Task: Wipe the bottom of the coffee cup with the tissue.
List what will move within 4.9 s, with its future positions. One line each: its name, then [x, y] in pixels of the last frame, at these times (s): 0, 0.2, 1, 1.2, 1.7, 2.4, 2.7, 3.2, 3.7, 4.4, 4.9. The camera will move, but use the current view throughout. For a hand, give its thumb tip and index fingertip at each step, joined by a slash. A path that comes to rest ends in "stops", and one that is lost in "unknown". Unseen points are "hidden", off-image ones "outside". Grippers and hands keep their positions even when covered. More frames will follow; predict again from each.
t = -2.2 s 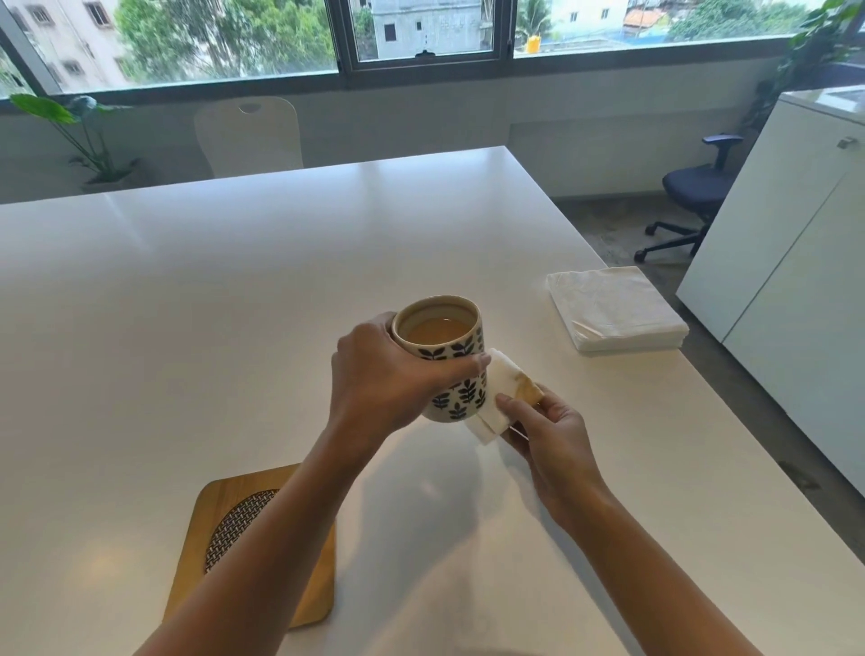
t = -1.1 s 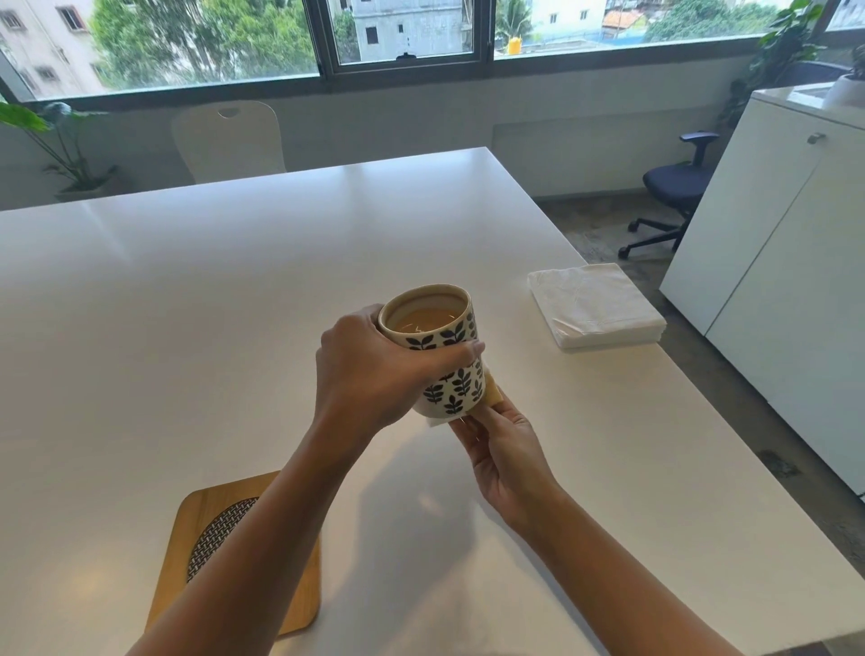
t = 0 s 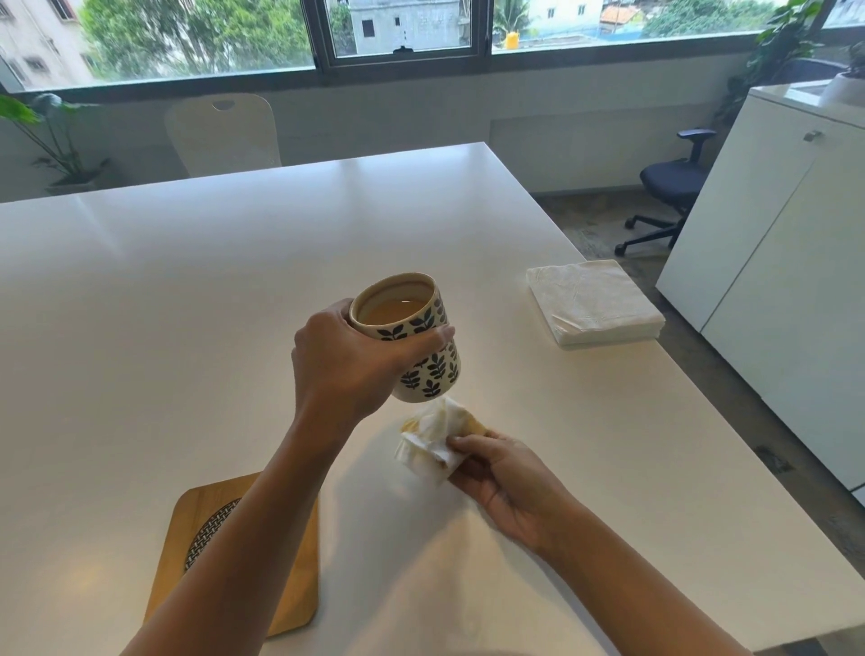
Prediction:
leaf-patterned coffee mug: [408, 337] [417, 350] [420, 368] [424, 383] [413, 381] [438, 374] [430, 365] [394, 360] [312, 350] [248, 366] [266, 341]
stained white tissue: [435, 437] [423, 438] [432, 460] [444, 456] [481, 432] [428, 438] [411, 447] [440, 454] [464, 368] [369, 328] [337, 367]
left hand: [447, 323]/[395, 310] [455, 333]/[404, 320] [458, 363]/[413, 340] [462, 377]/[421, 347] [456, 382]/[408, 345] [477, 373]/[433, 333] [469, 360]/[423, 328] [430, 351]/[384, 327] [345, 331]/[299, 323] [279, 340]/[231, 339] [296, 317]/[249, 319]
right hand: [446, 445]/[432, 430] [441, 433]/[427, 419] [452, 451]/[432, 435] [464, 440]/[439, 422] [499, 437]/[476, 423] [451, 408]/[434, 390] [426, 443]/[408, 421] [460, 455]/[436, 434] [462, 369]/[459, 350] [361, 344]/[348, 339] [346, 390]/[324, 385]

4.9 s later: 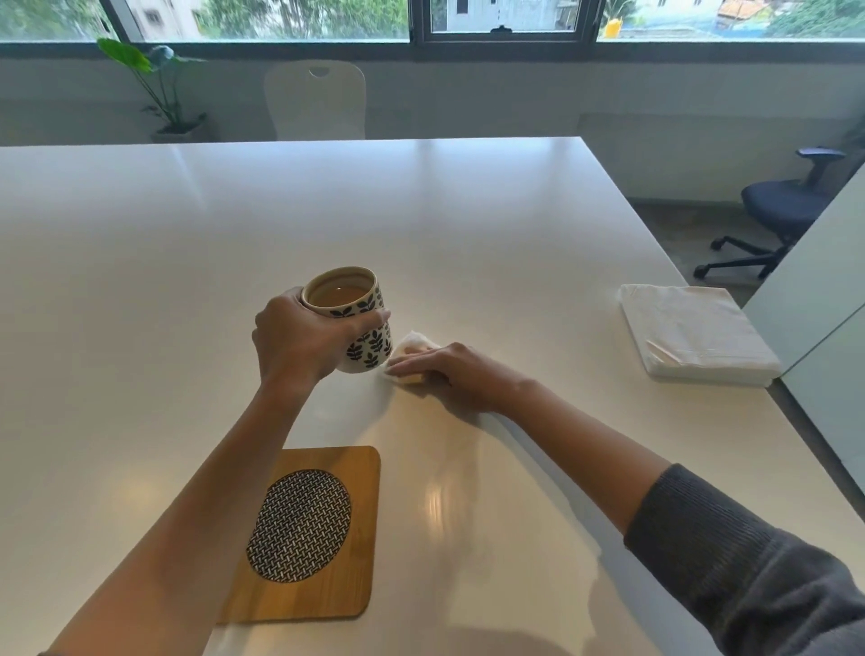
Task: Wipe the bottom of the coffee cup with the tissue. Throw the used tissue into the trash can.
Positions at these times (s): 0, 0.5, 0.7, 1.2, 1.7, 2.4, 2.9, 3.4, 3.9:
leaf-patterned coffee mug: [349, 319] [387, 312] [388, 316] [404, 332] [412, 337] stops
stained white tissue: [411, 356] [446, 410] [470, 410] [461, 391] [493, 508] [563, 498] [667, 475] outside outside
left hand: [386, 301]/[336, 295] [426, 299]/[371, 286] [425, 307]/[371, 296] [442, 326]/[389, 310] [449, 333]/[388, 310] [426, 324]/[424, 302] [638, 412]/[626, 413] outside/[863, 456] outside
right hand: [417, 381]/[395, 372] [480, 418]/[436, 425] [493, 387]/[461, 390] [485, 378]/[449, 380] [506, 498]/[473, 499] [585, 484]/[559, 461] [686, 476]/[649, 443] outside outside

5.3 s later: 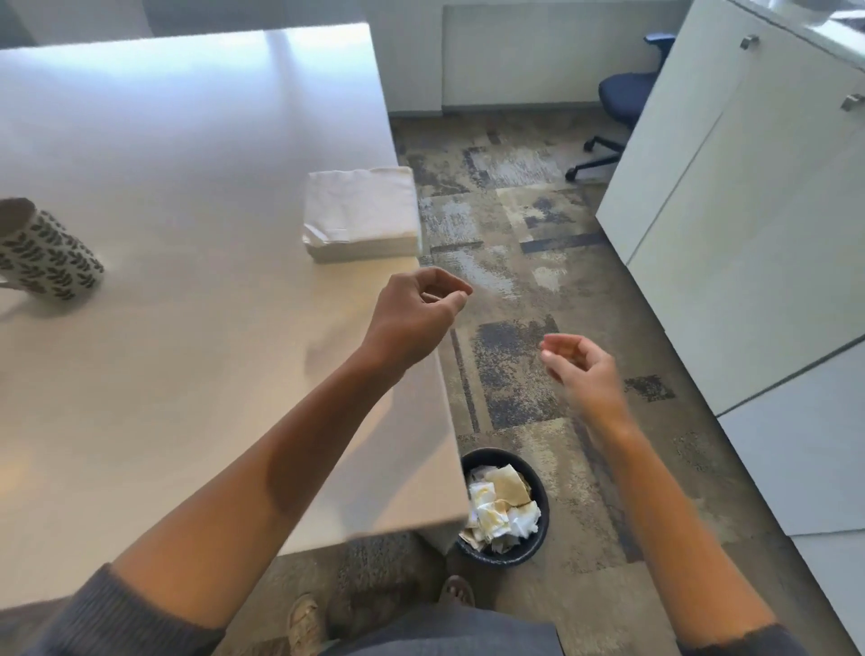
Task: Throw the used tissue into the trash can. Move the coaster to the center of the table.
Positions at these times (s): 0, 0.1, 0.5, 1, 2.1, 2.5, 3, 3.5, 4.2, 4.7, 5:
square wooden coaster with mesh center: outside outside outside outside outside outside [7, 404] [155, 404] [201, 416] [211, 421] [214, 421]
left hand: [455, 291]/[466, 294] [410, 285]/[423, 284] [173, 295]/[186, 292] outside outside outside outside [56, 360]/[52, 357] [111, 382]/[101, 382] [120, 394]/[106, 400] [109, 389]/[105, 393]
right hand: [540, 353]/[539, 339] [504, 322]/[503, 307] [291, 304]/[287, 288] outside/[11, 354] outside outside [26, 389]/[70, 344] [169, 386]/[192, 354] [217, 384]/[248, 356] [211, 398]/[246, 364] [203, 381]/[246, 348]

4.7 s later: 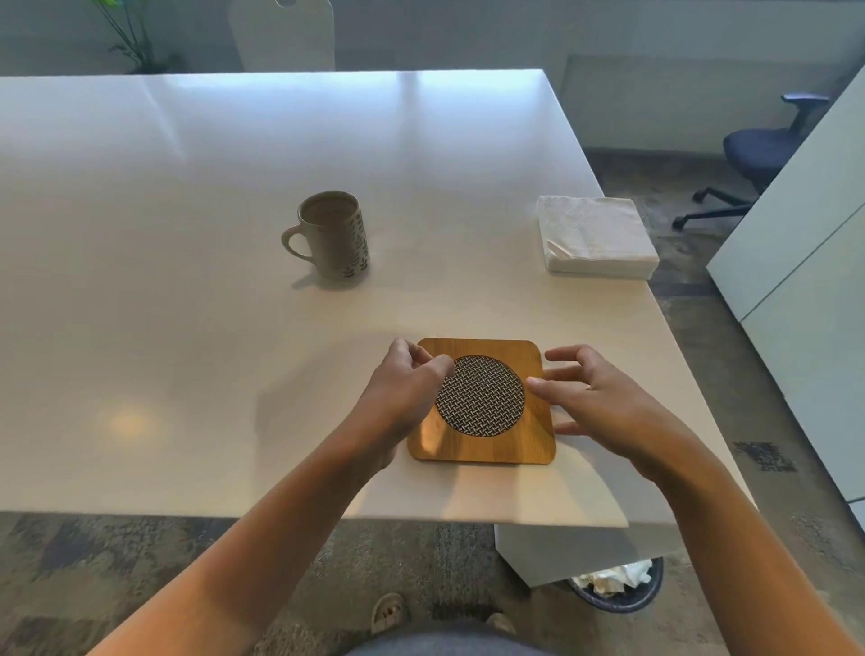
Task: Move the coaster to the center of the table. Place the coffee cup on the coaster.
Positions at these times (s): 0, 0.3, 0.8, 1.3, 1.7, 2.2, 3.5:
leaf-patterned coffee mug: [334, 237] [334, 237] [334, 237] [332, 233] [332, 232] [370, 214] [489, 375]
left hand: [447, 360]/[433, 363] [437, 355]/[425, 357] [319, 255]/[290, 238] [359, 236]/[306, 205] [357, 234]/[320, 214] [394, 216]/[357, 187] [516, 408]/[492, 331]
right hand: [529, 375]/[538, 352] [521, 360]/[535, 338] [399, 292]/[418, 242] [337, 261]/[355, 213] [339, 268]/[349, 222] [383, 257]/[388, 203] [474, 429]/[493, 340]

